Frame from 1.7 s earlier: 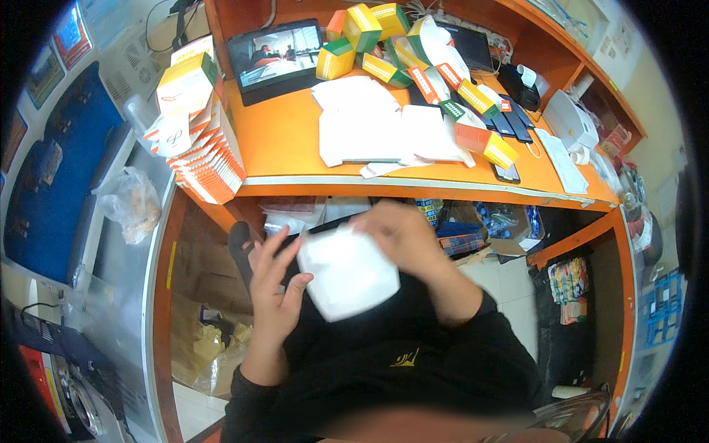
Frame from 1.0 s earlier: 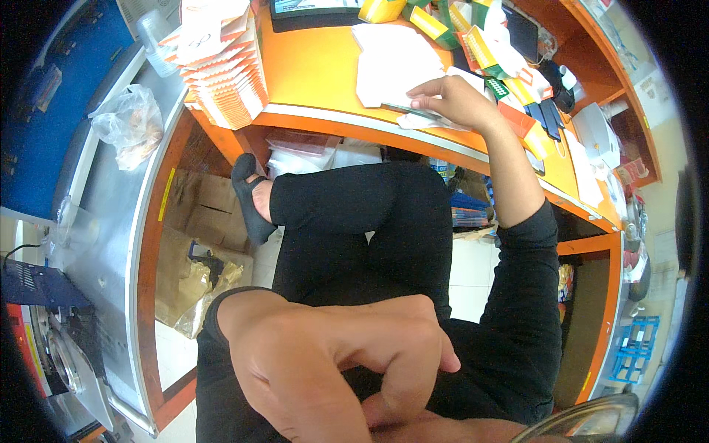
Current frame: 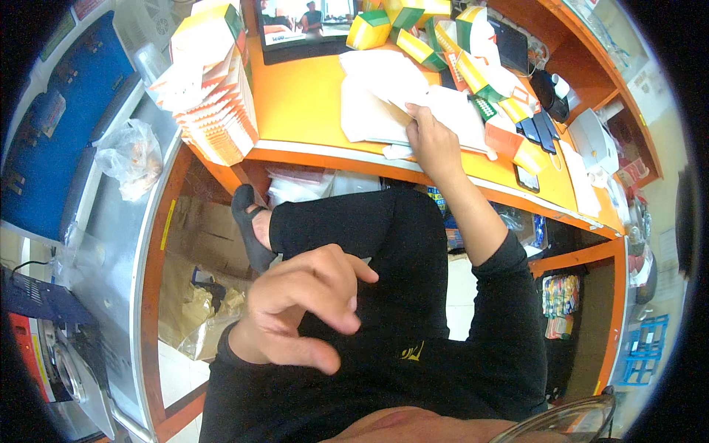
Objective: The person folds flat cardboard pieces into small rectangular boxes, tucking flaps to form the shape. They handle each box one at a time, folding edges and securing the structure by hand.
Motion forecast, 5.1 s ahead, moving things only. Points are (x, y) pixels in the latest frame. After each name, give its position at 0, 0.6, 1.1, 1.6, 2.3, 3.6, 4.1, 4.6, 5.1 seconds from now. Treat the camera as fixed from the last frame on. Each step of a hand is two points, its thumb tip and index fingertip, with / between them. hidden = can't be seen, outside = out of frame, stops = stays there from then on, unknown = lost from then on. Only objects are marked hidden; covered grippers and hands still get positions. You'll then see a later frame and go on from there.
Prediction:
yellow, green and orange cardboard box: (401, 114) (333, 185) (342, 210) (357, 206) (349, 217) (324, 204) (330, 210) (342, 190) (366, 201)
left hand: (337, 373)/(348, 324) (357, 276)/(284, 193) (351, 260)/(324, 227) (326, 253)/(318, 252) (353, 284)/(328, 253) (320, 237)/(321, 226) (324, 243)/(326, 226) (297, 218)/(308, 203) (338, 244)/(326, 231)
right hand: (414, 123)/(414, 108) (346, 288)/(321, 239) (369, 236)/(368, 209) (347, 256)/(345, 248) (348, 294)/(338, 264) (350, 241)/(355, 231) (337, 250)/(333, 235) (387, 205)/(367, 193) (362, 221)/(351, 213)

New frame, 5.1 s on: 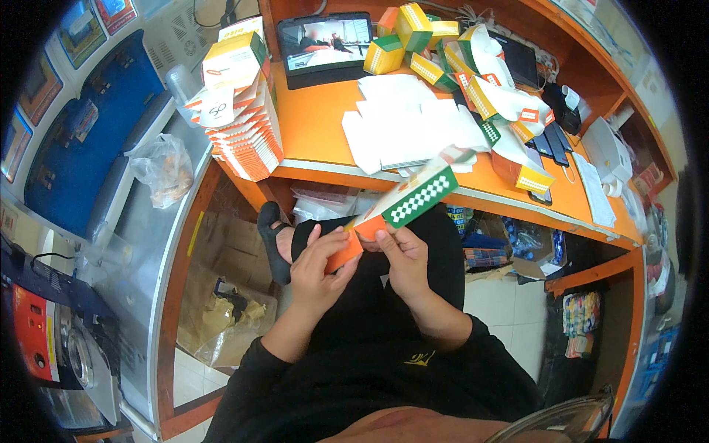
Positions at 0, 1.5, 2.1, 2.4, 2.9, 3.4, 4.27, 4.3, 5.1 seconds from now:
yellow, green and orange cardboard box: (382, 216) (378, 264) (349, 226) (341, 190) (369, 82) (479, 33) (432, 23) (438, 33) (383, 27)
left hand: (355, 256)/(344, 242) (349, 290)/(345, 254) (353, 269)/(351, 252) (383, 240)/(356, 169) (443, 109)/(421, 88) (499, 54)/(488, 45) (464, 87)/(458, 88) (458, 96)/(452, 96) (405, 23)/(407, 23)
right hand: (379, 234)/(368, 228) (343, 321)/(342, 298) (415, 221)/(406, 195) (396, 209)/(402, 196) (452, 124)/(449, 113) (537, 63)/(540, 51) (440, 32)/(453, 5) (437, 31)/(445, 5) (420, 22)/(428, 10)

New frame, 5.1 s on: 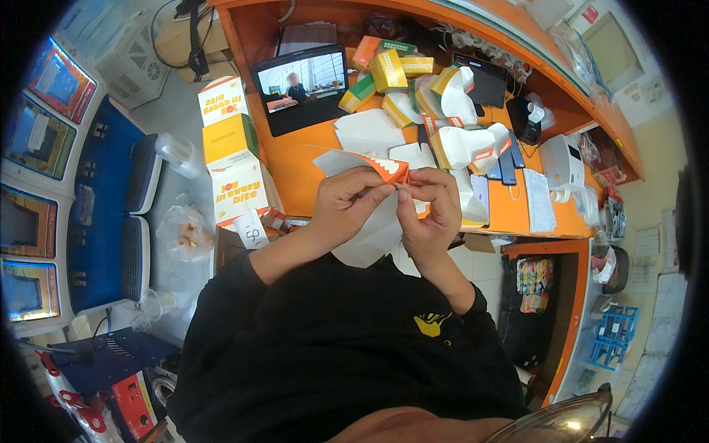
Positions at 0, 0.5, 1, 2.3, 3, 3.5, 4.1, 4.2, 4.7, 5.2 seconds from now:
yellow, green and orange cardboard box: (371, 199) (369, 201) (387, 190) (398, 202) (370, 234) (403, 165) (487, 113) (490, 121) (499, 131) (499, 131)
yellow, green and orange cardboard box: hidden hidden hidden hidden hidden hidden (402, 175) (402, 175) (402, 175) (384, 172)
left hand: (387, 192)/(388, 185) (382, 186)/(388, 182) (355, 162)/(348, 158) (374, 204)/(371, 182) (371, 203)/(368, 186) (409, 223)/(376, 141) (399, 191)/(389, 163) (386, 190)/(375, 165) (355, 196)/(349, 178) (366, 213)/(366, 203)
right hand: (397, 193)/(406, 189) (386, 190)/(396, 176) (425, 159)/(438, 151) (382, 195)/(380, 192) (404, 213)/(405, 214) (461, 177)/(486, 161) (497, 121)/(504, 110) (490, 117)/(497, 104) (367, 222)/(364, 212) (361, 185)/(360, 186)

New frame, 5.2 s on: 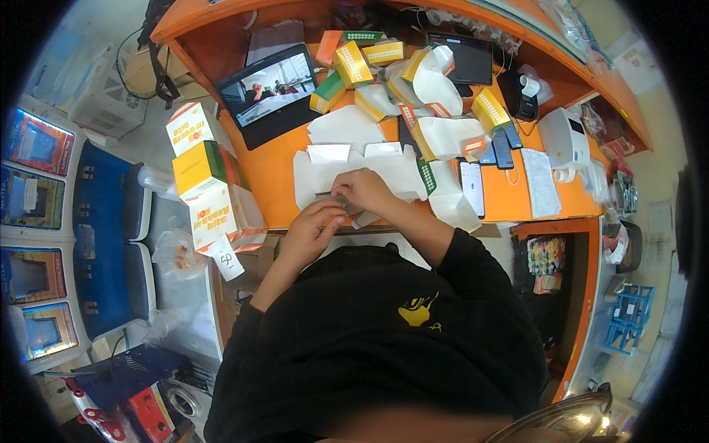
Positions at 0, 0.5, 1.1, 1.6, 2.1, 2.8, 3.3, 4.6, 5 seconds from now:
yellow, green and orange cardboard box: (354, 177) (296, 166) (311, 182) (333, 188) (520, 265) (589, 322) (615, 272) (624, 241) (632, 225)
left hand: (340, 222)/(341, 210) (322, 209)/(292, 170) (297, 212)/(287, 207) (302, 231)/(303, 224) (448, 283)/(452, 274) (576, 311)/(588, 289) (606, 259)/(607, 256) (619, 222)/(615, 218) (617, 223)/(613, 222)
right hand: (337, 190)/(337, 190) (321, 188)/(316, 175) (316, 202)/(319, 193) (321, 230)/(320, 218) (466, 284)/(476, 280) (596, 329)/(604, 328) (607, 278)/(613, 278) (629, 237)/(630, 234) (626, 236)/(628, 231)

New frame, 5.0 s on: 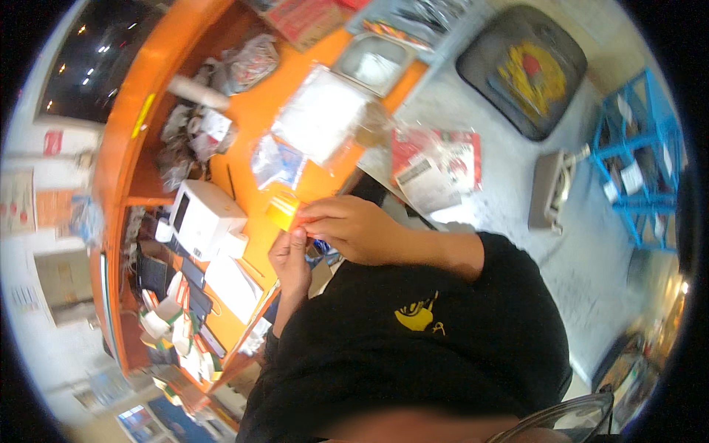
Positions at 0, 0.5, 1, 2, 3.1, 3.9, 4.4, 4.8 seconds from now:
yellow, green and orange cardboard box: (290, 213) (297, 227) (264, 254) (207, 309) (217, 330) (208, 327) stops
clear plastic bag with red food boxes, drink cup and receipt: (427, 164) (414, 155) (416, 152) (358, 219) (225, 261) (120, 192) (92, 146) (100, 145)
left hand: (297, 229)/(305, 220) (278, 248)/(288, 243) (252, 273)/(262, 267) (205, 326)/(207, 315) (208, 355)/(212, 347) stops
right hand: (318, 239)/(304, 231) (397, 135)/(402, 106) (426, 134)/(436, 124) (360, 158)/(366, 170) (170, 229)/(178, 215) (45, 162)/(50, 146) (52, 135)/(56, 128) (64, 144)/(67, 133)

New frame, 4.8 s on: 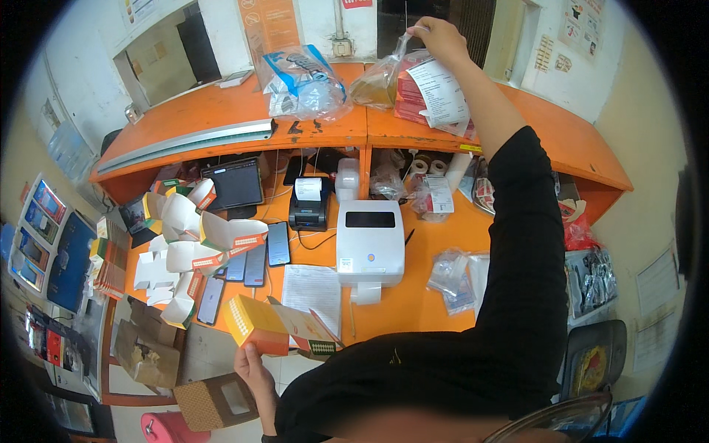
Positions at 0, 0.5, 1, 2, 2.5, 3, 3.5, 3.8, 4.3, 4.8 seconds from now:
yellow, green and orange cardboard box: (275, 326) (278, 319) (272, 319) (261, 295) (327, 224) (363, 262) (416, 307) (383, 276) (362, 309) (345, 328)
left hand: (246, 345)/(255, 340) (249, 335)/(257, 332) (244, 335)/(253, 329) (233, 320)/(239, 309) (280, 313)/(270, 297) (326, 318)/(323, 320) (362, 321)/(365, 319) (368, 317)/(361, 302) (372, 324)/(375, 322) (350, 322)/(346, 311)
right hand: (411, 30)/(417, 30) (379, 94)/(394, 80) (374, 78)/(372, 70) (316, 312)/(315, 306) (331, 278)/(320, 266) (345, 301)/(339, 291) (377, 323)/(371, 310) (382, 330)/(374, 313) (402, 292)/(397, 281) (391, 323)/(393, 315)

